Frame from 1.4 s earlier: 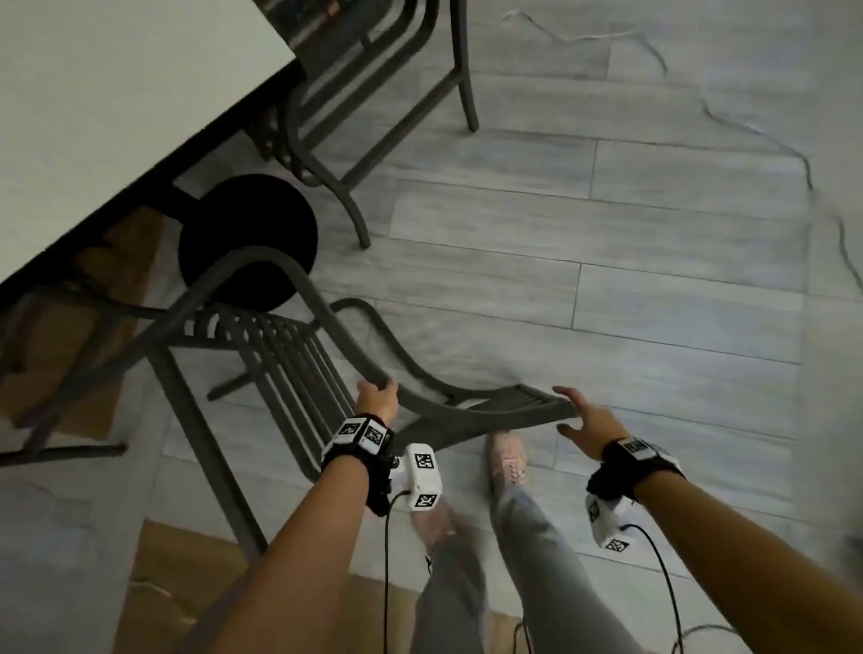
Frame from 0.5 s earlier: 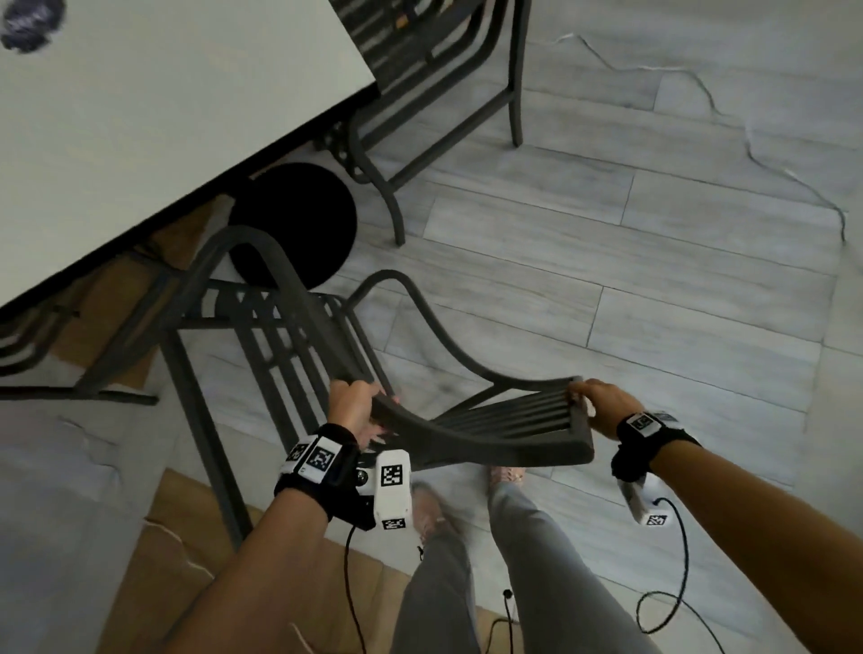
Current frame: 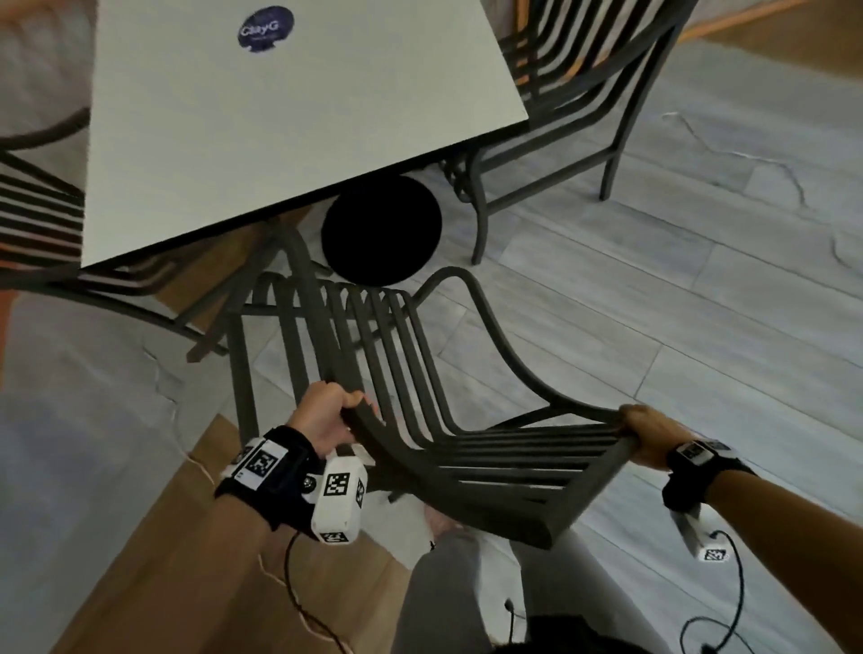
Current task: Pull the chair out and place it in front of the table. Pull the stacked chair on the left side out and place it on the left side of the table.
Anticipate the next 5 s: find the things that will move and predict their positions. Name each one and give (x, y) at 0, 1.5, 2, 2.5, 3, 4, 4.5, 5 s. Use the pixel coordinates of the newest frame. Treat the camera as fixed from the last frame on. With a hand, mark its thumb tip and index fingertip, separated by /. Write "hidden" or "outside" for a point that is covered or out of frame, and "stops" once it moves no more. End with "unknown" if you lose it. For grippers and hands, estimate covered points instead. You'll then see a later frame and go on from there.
dark slatted metal armchair: (405, 405) (402, 401) (404, 395) (403, 392) (395, 381) (370, 298) (367, 303) (342, 291)
left hand: (362, 403)/(367, 393) (216, 439)/(234, 432) (240, 399)/(239, 404) (239, 383)/(241, 396) (249, 494)/(264, 429) (235, 404)/(256, 418) (182, 431)/(195, 407) outside
right hand: (623, 449)/(619, 440) (456, 466)/(447, 460) (431, 475)/(421, 468) (405, 514)/(400, 503) (397, 487)/(392, 467) (372, 374)/(391, 359) (333, 385)/(331, 357) (15, 391)/(24, 361)

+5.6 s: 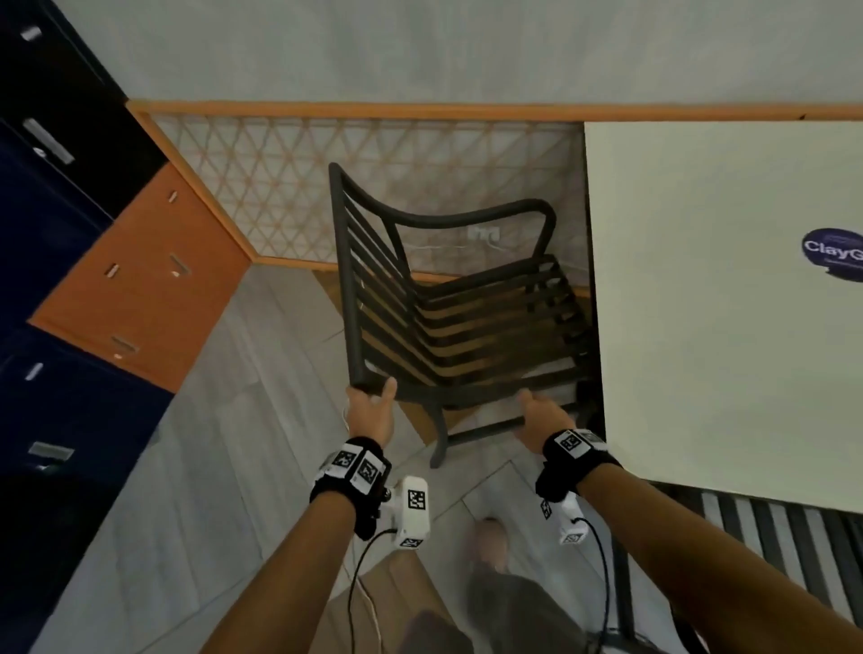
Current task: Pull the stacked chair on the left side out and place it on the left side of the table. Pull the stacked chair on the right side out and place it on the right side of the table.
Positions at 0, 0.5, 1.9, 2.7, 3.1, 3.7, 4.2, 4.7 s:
dark slatted metal armchair: (438, 317) (428, 301) (473, 262) stops
left hand: (395, 380)/(374, 386) (372, 371)/(352, 369) (398, 281)/(386, 274) (470, 329)/(463, 313) (781, 507)/(770, 472) outside outside outside
right hand: (516, 427)/(521, 392) (515, 383)/(518, 368) (530, 346)/(534, 337) (522, 362)/(527, 349) outside outside outside outside

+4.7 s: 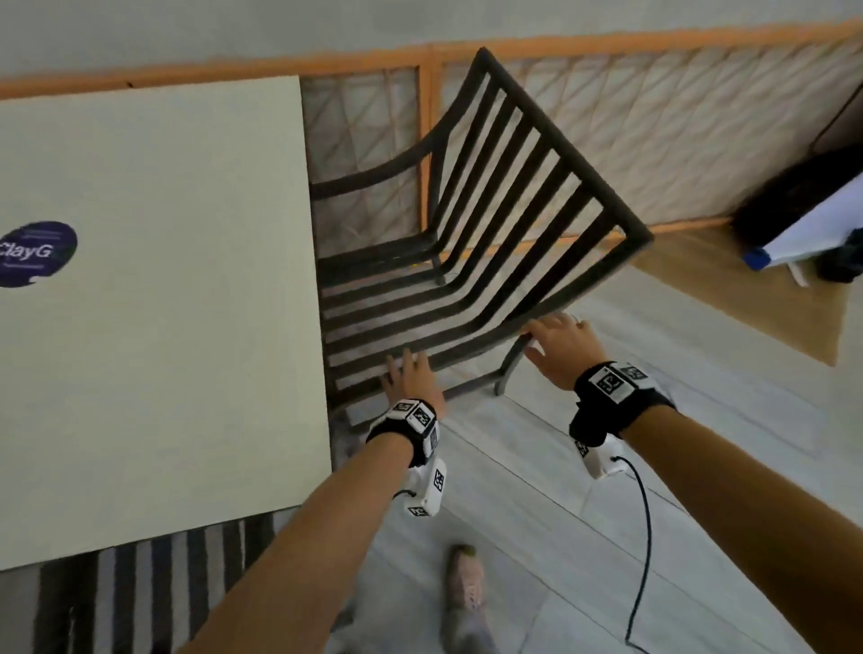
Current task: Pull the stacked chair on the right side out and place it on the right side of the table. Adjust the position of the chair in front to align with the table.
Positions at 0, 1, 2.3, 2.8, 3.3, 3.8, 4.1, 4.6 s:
dark slatted metal armchair: (142, 593) (142, 593) (142, 593) (142, 593) (118, 623) (128, 638) (130, 631) (119, 619)
dark slatted metal armchair: (458, 263) (465, 238) (466, 261) stops
left hand: (437, 391)/(423, 349) (390, 345)/(405, 328) (297, 512)/(318, 486) outside outside outside outside outside
right hand: (528, 346)/(525, 328) (492, 320)/(491, 305) (375, 465)/(364, 436) outside outside outside outside outside

